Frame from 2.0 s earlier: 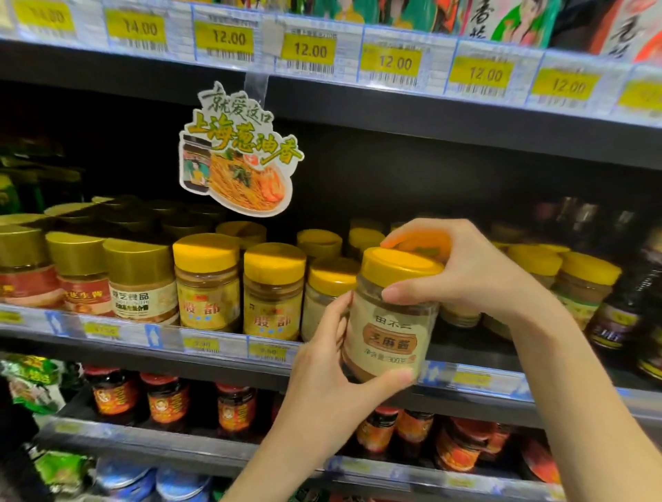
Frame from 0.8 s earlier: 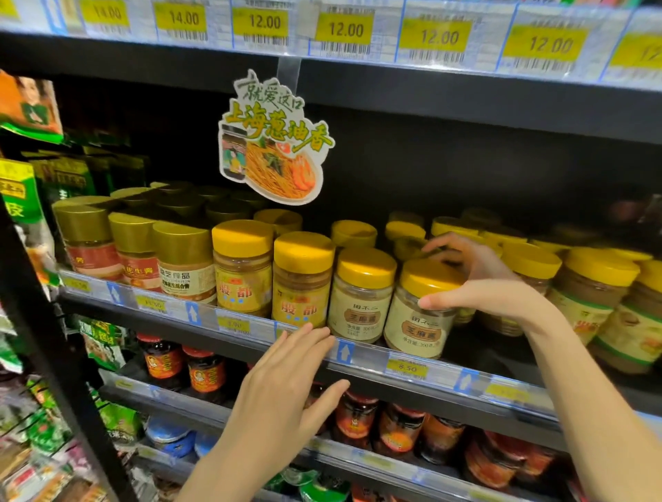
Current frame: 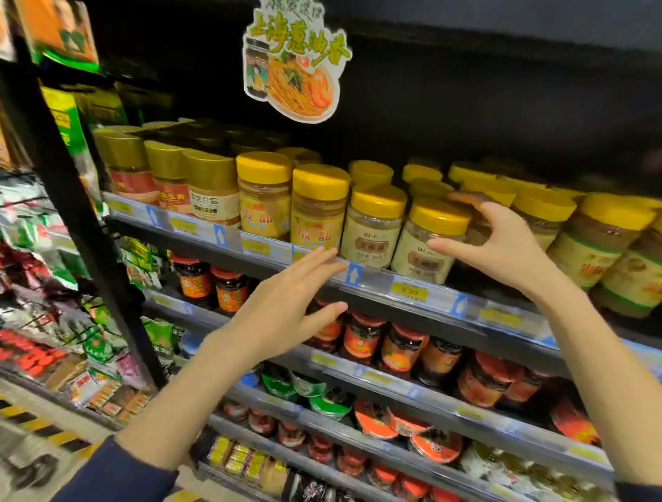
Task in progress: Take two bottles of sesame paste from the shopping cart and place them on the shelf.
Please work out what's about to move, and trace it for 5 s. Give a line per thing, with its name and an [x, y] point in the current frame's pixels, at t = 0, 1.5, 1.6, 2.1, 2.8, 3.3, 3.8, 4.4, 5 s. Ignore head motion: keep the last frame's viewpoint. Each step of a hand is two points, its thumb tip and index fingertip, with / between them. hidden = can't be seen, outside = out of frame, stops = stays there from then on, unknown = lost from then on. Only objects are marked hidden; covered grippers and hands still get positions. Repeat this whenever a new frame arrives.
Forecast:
left hand: [353, 304]/[350, 253] outside outside outside outside outside outside outside outside
right hand: [430, 241]/[442, 191] outside outside outside outside outside outside outside outside

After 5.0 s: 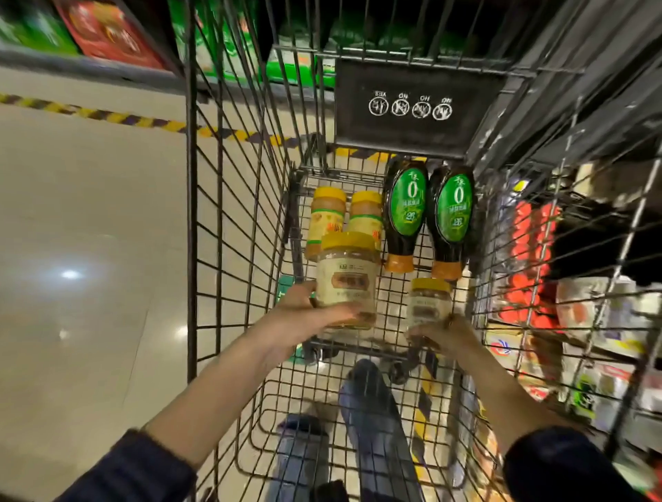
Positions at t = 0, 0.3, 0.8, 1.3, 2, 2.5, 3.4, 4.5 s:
sesame paste jar with yellow lid and cream label: [428, 311] [421, 305] [489, 232] hidden hidden hidden hidden hidden
sesame paste jar with yellow lid and cream label: [346, 281] [338, 274] [338, 218] hidden hidden hidden hidden hidden
left hand: [374, 317]/[352, 289] [371, 316]/[348, 286] [368, 336]/[345, 219] unknown
right hand: [406, 335]/[419, 319] [404, 319]/[417, 318] [462, 307]/[471, 267] unknown

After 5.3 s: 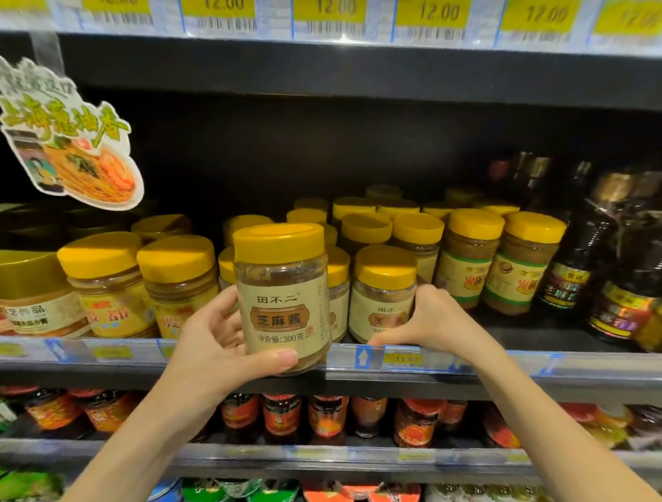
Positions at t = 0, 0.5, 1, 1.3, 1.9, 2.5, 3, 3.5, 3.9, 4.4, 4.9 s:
sesame paste jar with yellow lid and cream label: [282, 297] [355, 304] [481, 309] [502, 285] [462, 284] [449, 296] [450, 294] [450, 302] [450, 302] hidden hidden
left hand: [304, 388]/[289, 288] [381, 397]/[350, 289] [502, 381]/[458, 287] [526, 363]/[463, 259] [388, 408]/[340, 324] [370, 412]/[334, 331] [366, 406]/[331, 329] [327, 441]/[327, 346] outside/[159, 493] outside unknown
right hand: [365, 347]/[381, 308] [443, 269]/[433, 223] [488, 303]/[459, 229] [523, 276]/[472, 197] [447, 277]/[451, 220] [434, 302]/[441, 241] [433, 302]/[444, 240] [472, 362]/[488, 279] outside/[367, 450] outside outside

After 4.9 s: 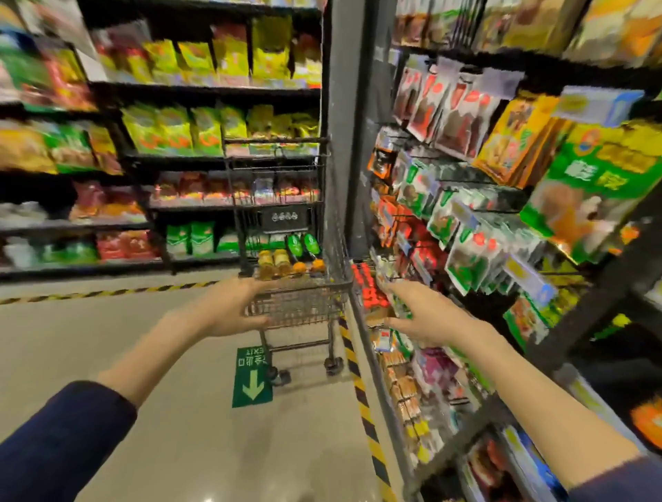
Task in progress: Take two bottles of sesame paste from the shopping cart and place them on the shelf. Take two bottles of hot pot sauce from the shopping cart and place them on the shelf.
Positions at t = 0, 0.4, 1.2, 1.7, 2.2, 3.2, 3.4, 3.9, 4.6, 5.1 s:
hot pot sauce jar with yellow and green label: [266, 264] [266, 264] [266, 264] [266, 264] [264, 262] [261, 242] [259, 239] [258, 231] [260, 178] [270, 139]
hot pot sauce jar with yellow and green label: [282, 262] [282, 262] [282, 262] [282, 262] [282, 262] [280, 260] [279, 259] [274, 250] [287, 187] [305, 140]
left hand: [282, 318]/[282, 278] [245, 260]/[239, 236] [265, 223]/[258, 217] [269, 246]/[261, 251] [274, 261]/[267, 265] [271, 230]/[264, 249] [269, 232]/[266, 241] [268, 223]/[266, 234] [272, 172]/[264, 183] [269, 147]/[270, 143]
right hand: [386, 319]/[381, 280] [312, 248]/[308, 224] [291, 215]/[291, 207] [288, 236]/[287, 233] [285, 248]/[287, 253] [276, 261]/[282, 268] [272, 262]/[275, 264] [269, 249]/[273, 257] [283, 193]/[285, 190] [283, 150]/[301, 144]

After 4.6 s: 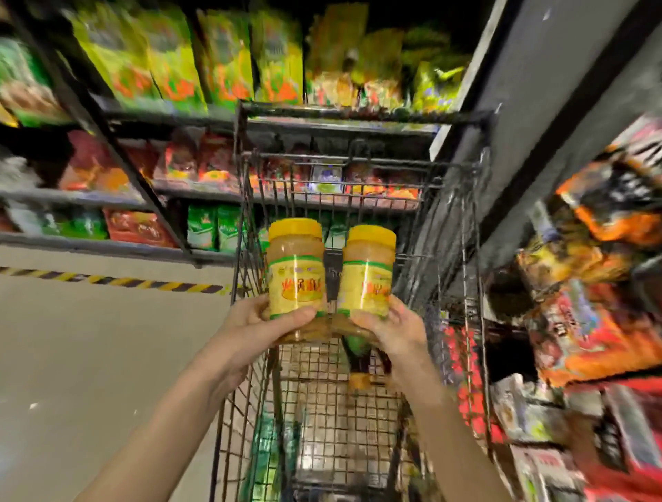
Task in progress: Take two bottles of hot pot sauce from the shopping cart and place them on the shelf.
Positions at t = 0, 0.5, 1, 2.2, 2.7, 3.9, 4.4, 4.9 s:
hot pot sauce jar with yellow and green label: [296, 278] [302, 365] hidden hidden hidden hidden hidden hidden
hot pot sauce jar with yellow and green label: [366, 282] outside hidden hidden hidden hidden hidden hidden
left hand: [324, 311]/[303, 301] outside/[303, 419] unknown
right hand: [351, 322]/[359, 298] outside unknown

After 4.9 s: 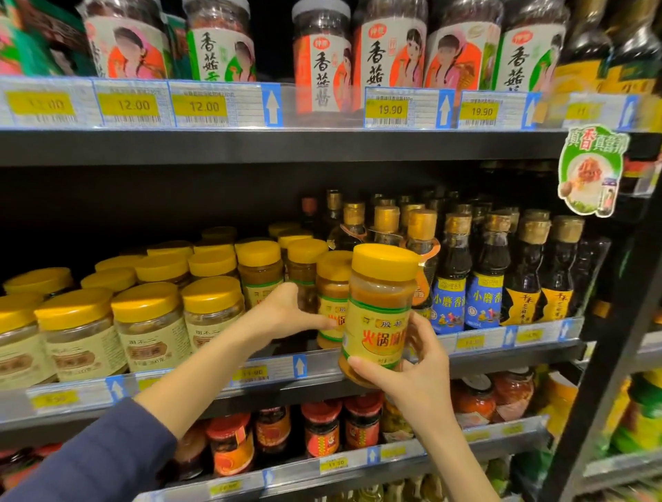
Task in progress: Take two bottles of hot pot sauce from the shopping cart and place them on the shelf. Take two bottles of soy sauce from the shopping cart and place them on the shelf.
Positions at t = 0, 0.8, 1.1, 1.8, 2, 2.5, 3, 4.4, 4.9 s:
hot pot sauce jar with yellow and green label: [378, 315] [284, 293] [277, 268] [277, 306] [278, 306] [278, 305] [277, 304] hidden hidden
left hand: [338, 324]/[333, 303] [299, 272]/[291, 230] [297, 247]/[273, 214] [291, 298]/[284, 248] [290, 297]/[287, 246] [288, 299]/[287, 240] [161, 434]/[172, 366] unknown
right hand: [350, 366]/[385, 310] [256, 345]/[296, 280] [281, 350]/[314, 280] [312, 390]/[319, 347] [313, 389]/[317, 346] [315, 393]/[319, 346] [321, 406]/[317, 339] unknown

